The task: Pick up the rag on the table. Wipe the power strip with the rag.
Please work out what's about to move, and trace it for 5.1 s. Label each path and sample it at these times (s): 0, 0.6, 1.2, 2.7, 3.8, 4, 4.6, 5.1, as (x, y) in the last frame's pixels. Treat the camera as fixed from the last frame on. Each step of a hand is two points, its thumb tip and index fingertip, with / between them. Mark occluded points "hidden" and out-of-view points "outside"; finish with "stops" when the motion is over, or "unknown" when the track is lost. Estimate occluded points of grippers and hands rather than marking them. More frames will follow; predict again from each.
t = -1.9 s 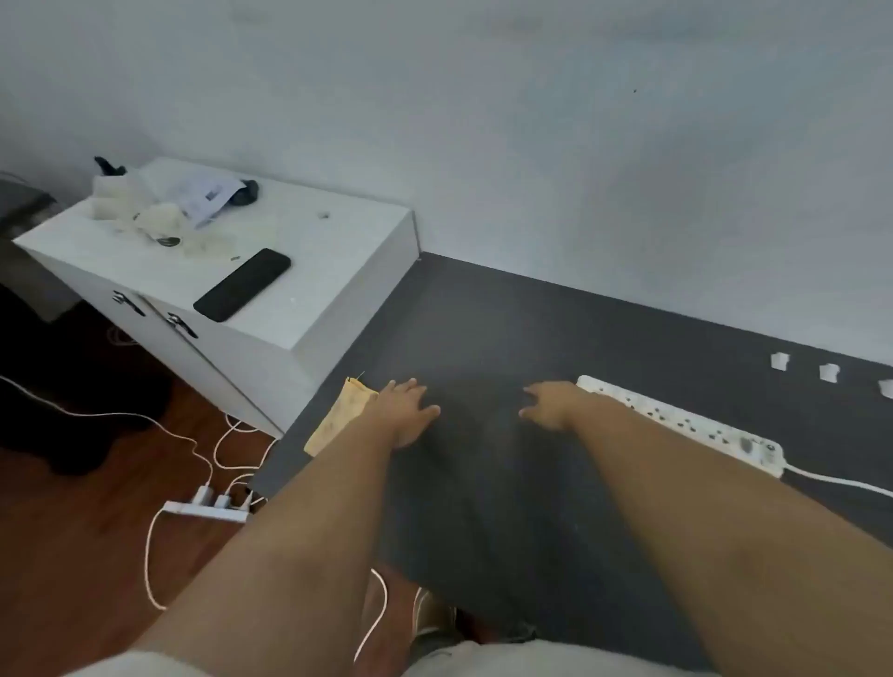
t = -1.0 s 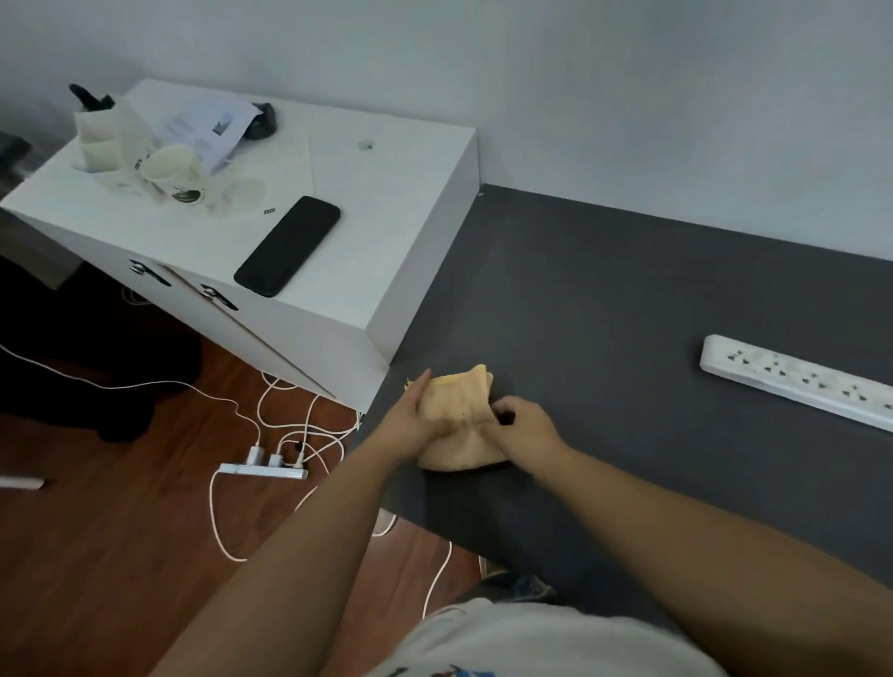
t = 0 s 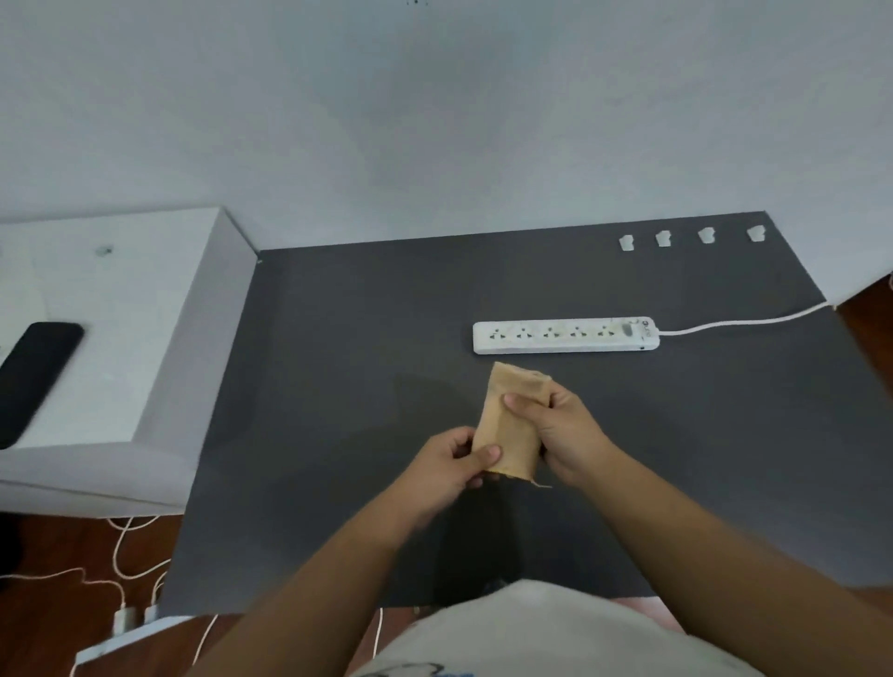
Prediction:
yellow rag: (512, 422) (553, 336) (484, 331) (509, 338) (529, 334) (513, 321) (519, 338) (568, 320)
left hand: (498, 450)/(500, 449) (482, 389)/(479, 377) (485, 355)/(478, 319) (484, 350)/(475, 314) (484, 350)/(476, 315) (484, 350)/(475, 315) (484, 350)/(476, 314) (531, 341)/(532, 306)
right hand: (504, 397)/(504, 383) (540, 323)/(545, 280) (504, 356)/(488, 334) (530, 349)/(503, 329) (549, 335)/(518, 322) (534, 331)/(510, 311) (540, 351)/(512, 331) (587, 341)/(566, 316)

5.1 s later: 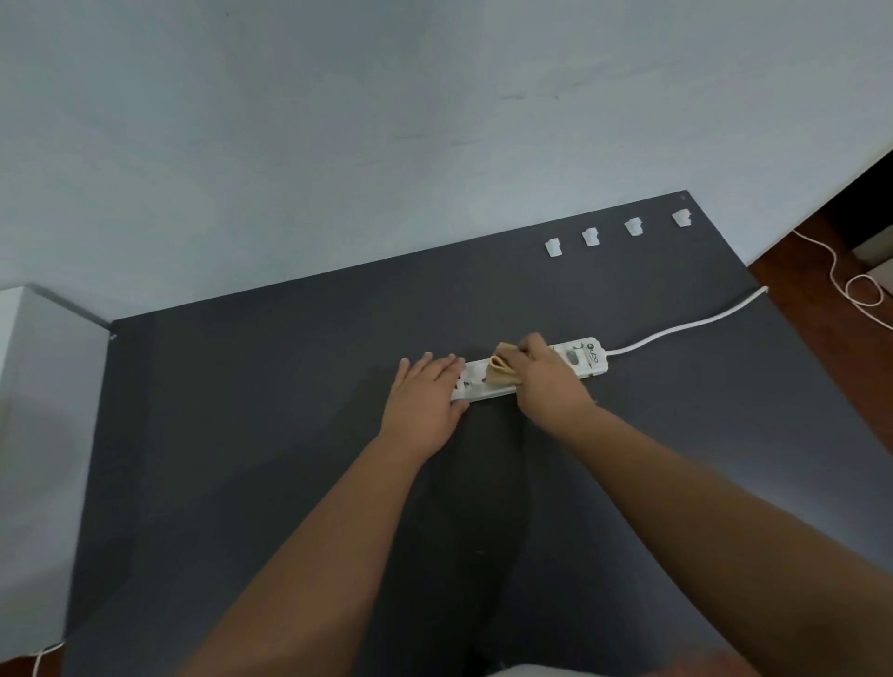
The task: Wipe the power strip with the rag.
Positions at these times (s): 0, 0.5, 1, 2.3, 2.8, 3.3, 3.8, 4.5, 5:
yellow rag: (502, 366) (530, 366) (513, 390) (557, 353) (563, 376) (587, 397) (603, 391) (515, 371) (492, 380)
right hand: (528, 381)/(500, 354) (557, 383)/(527, 354) (539, 404)/(505, 373) (586, 373)/(560, 346) (588, 388)/(553, 365) (614, 405)/(588, 375) (627, 391)/(602, 366) (541, 384)/(514, 354) (516, 393)/(490, 368)

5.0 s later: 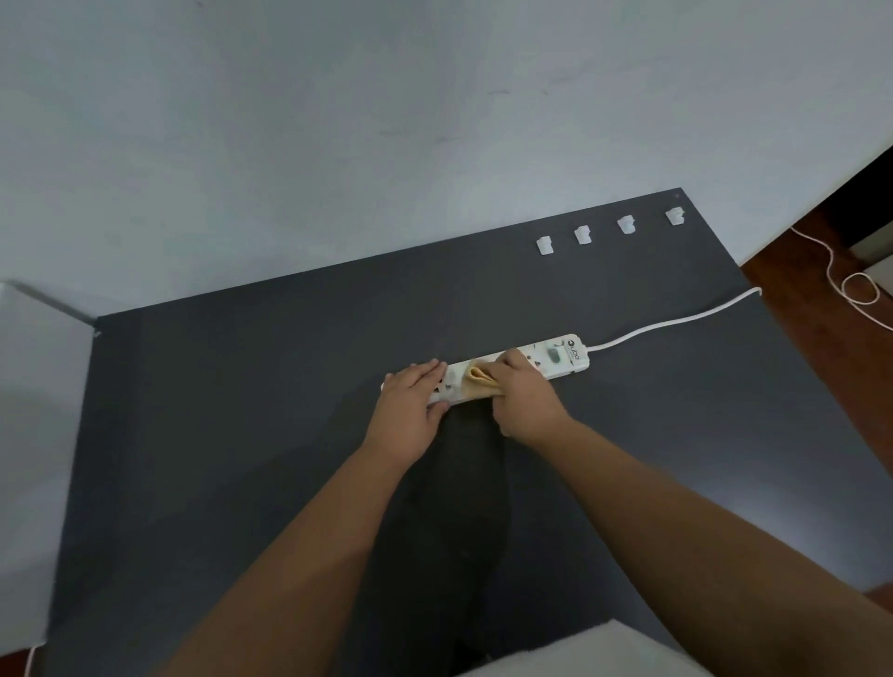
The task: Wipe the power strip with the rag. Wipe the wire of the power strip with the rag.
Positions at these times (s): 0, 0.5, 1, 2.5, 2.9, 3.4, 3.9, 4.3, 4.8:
yellow rag: (479, 381) (484, 374) (472, 372) (513, 370) (641, 366) (614, 356) (615, 351) (686, 325) (763, 307)
left hand: (445, 399)/(440, 358) (442, 397)/(438, 356) (413, 414)/(405, 360) (396, 419)/(375, 366) (510, 395)/(503, 341) (580, 377)/(567, 329) stops
right hand: (503, 394)/(477, 368) (509, 384)/(493, 371) (495, 384)/(473, 353) (532, 385)/(513, 361) (651, 349)/(655, 353) (621, 346)/(619, 345) (630, 350)/(617, 337) (705, 330)/(691, 318) (776, 304)/(773, 302)

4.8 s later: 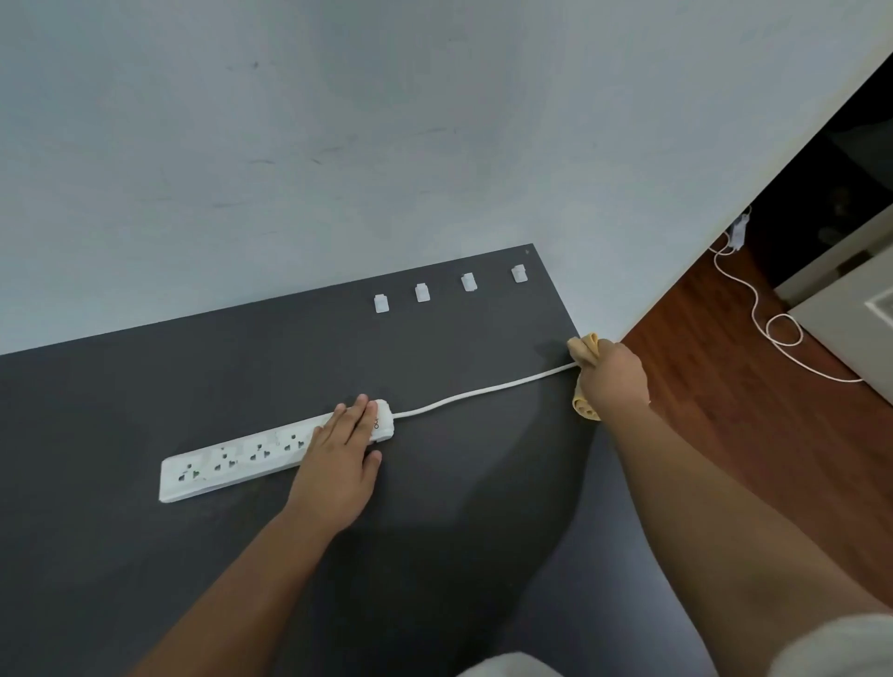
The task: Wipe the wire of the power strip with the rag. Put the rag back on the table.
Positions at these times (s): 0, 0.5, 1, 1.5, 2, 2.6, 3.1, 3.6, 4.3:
yellow rag: (586, 371) (415, 412) (577, 367) (403, 415) (409, 428) (449, 432) (301, 528) (162, 590) outside
left hand: (375, 446)/(369, 398) (375, 450)/(370, 399) (373, 445)/(368, 397) (373, 448)/(368, 397) (371, 446)/(368, 397) (368, 449)/(366, 399) (275, 520)/(290, 490) (70, 619)/(94, 613) outside
right hand: (596, 369)/(595, 367) (434, 419)/(430, 404) (588, 366)/(589, 360) (414, 418)/(410, 402) (409, 411)/(407, 411) (435, 414)/(436, 402) (279, 531)/(272, 493) (148, 570)/(126, 553) outside

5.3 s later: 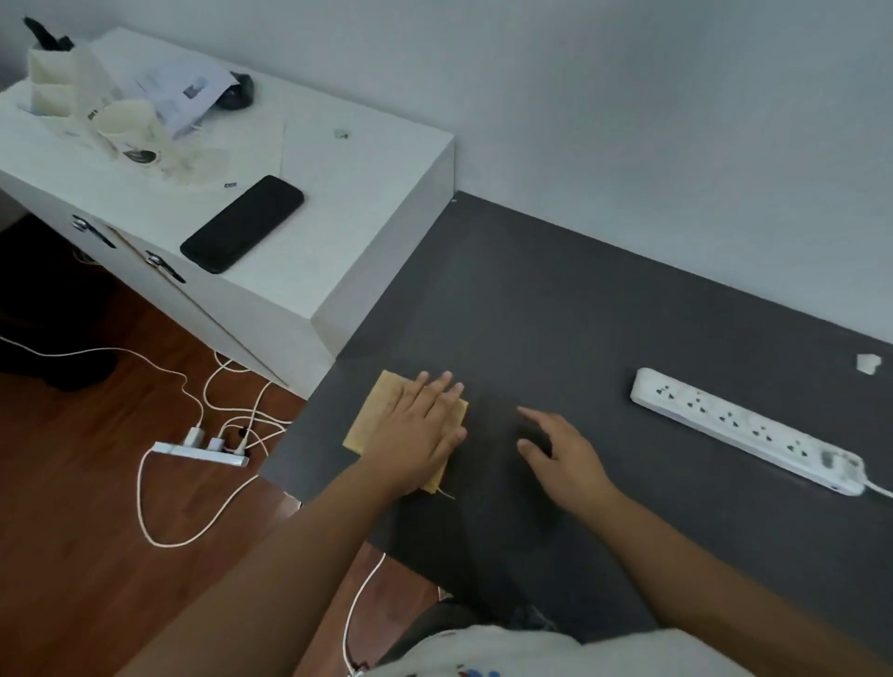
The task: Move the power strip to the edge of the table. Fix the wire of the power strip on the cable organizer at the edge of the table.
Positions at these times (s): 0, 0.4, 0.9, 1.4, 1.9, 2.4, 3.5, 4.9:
white power strip with cord: (746, 430) (746, 430) (745, 429) (736, 426) (733, 311) (708, 290) (677, 293) (677, 293)
left hand: (461, 423)/(458, 379) (605, 428)/(611, 394) (667, 416)/(678, 382) (661, 415)/(680, 380) (662, 298)/(680, 266) (651, 278)/(660, 256) outside/(878, 342) outside
right hand: (521, 441)/(520, 403) (740, 482)/(741, 452) outside outside outside (858, 344)/(851, 346) outside outside

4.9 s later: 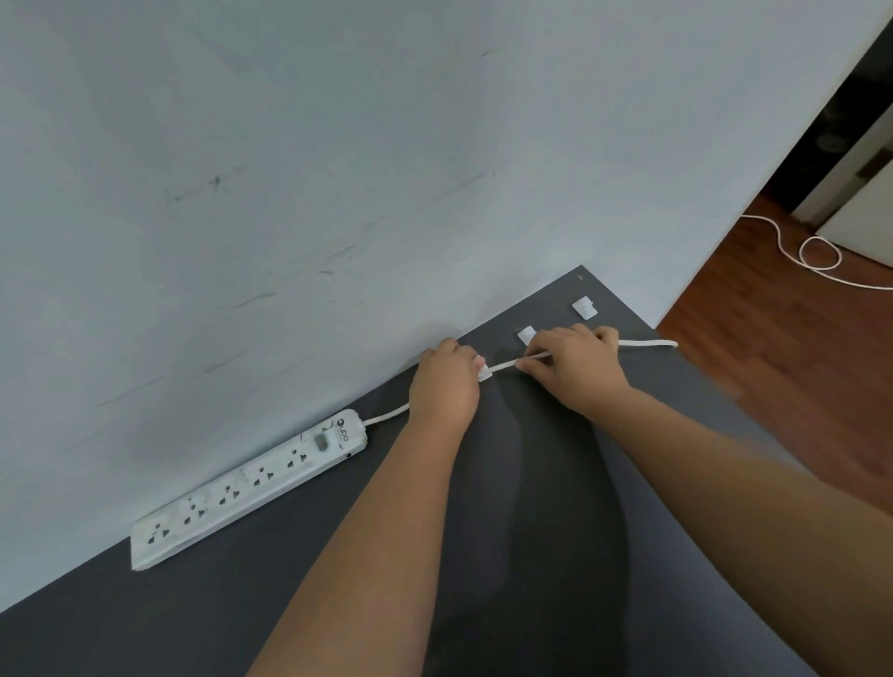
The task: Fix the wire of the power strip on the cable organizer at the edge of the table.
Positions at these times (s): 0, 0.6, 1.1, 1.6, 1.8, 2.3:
left hand: (468, 356)/(474, 358) (482, 369)/(473, 353) (529, 326)/(524, 329) (527, 330)/(525, 332) (535, 326)/(533, 310) (585, 294)/(580, 304)
right hand: (521, 353)/(531, 357) (570, 330)/(581, 328) (581, 322)/(589, 331) (580, 313)/(596, 309) (614, 326)/(606, 319) (618, 315)/(608, 312)

